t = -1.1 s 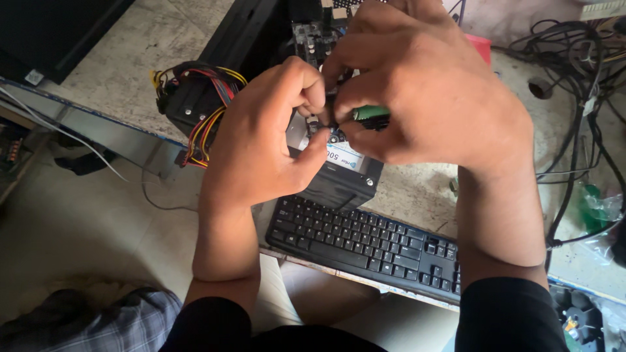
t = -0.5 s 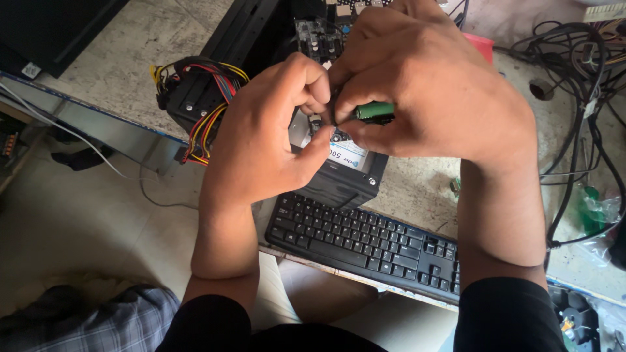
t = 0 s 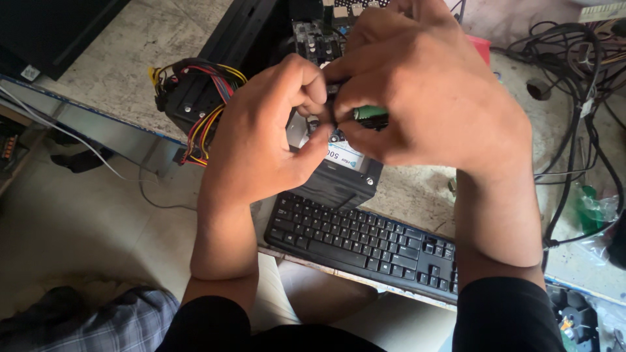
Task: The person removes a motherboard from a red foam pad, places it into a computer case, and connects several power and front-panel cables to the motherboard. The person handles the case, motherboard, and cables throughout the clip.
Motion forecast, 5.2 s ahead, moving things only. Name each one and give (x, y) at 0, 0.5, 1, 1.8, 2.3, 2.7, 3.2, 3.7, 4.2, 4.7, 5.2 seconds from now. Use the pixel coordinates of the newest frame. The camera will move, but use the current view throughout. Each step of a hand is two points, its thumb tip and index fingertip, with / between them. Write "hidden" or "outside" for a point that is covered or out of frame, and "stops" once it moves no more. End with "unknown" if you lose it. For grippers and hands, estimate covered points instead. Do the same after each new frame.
left hand: (329, 123)/(312, 103) (329, 123)/(311, 105) (329, 124)/(312, 100) (327, 123)/(305, 109) (330, 123)/(305, 108) (331, 122)/(306, 107) (330, 122)/(306, 109) (325, 123)/(308, 108) (328, 124)/(307, 114) stops
right hand: (348, 130)/(347, 114) (345, 130)/(341, 114) (355, 147)/(337, 125) (342, 135)/(344, 117) (359, 141)/(340, 120) (368, 147)/(344, 127) (378, 158)/(353, 126) (375, 162)/(351, 132) (384, 125)/(381, 100) (371, 119)/(364, 99) (365, 116)/(366, 96)

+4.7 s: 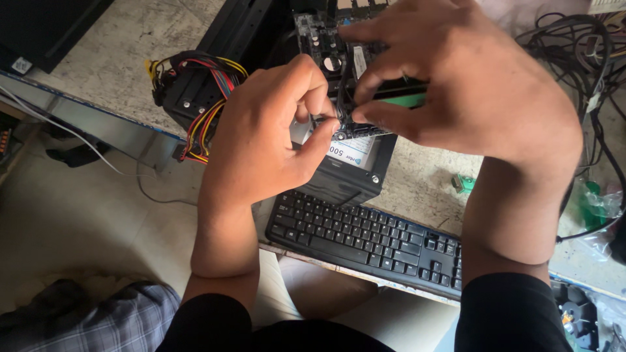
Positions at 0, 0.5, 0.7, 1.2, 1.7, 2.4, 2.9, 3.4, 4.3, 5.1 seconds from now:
right hand: (377, 115)/(371, 94) (371, 112)/(373, 92) (364, 108)/(361, 89) (358, 112)/(359, 88) (353, 118)/(371, 105) (376, 125)/(363, 118) (376, 128)/(361, 116) (369, 123)/(381, 109) (368, 129)/(359, 117) (360, 130)/(362, 111)

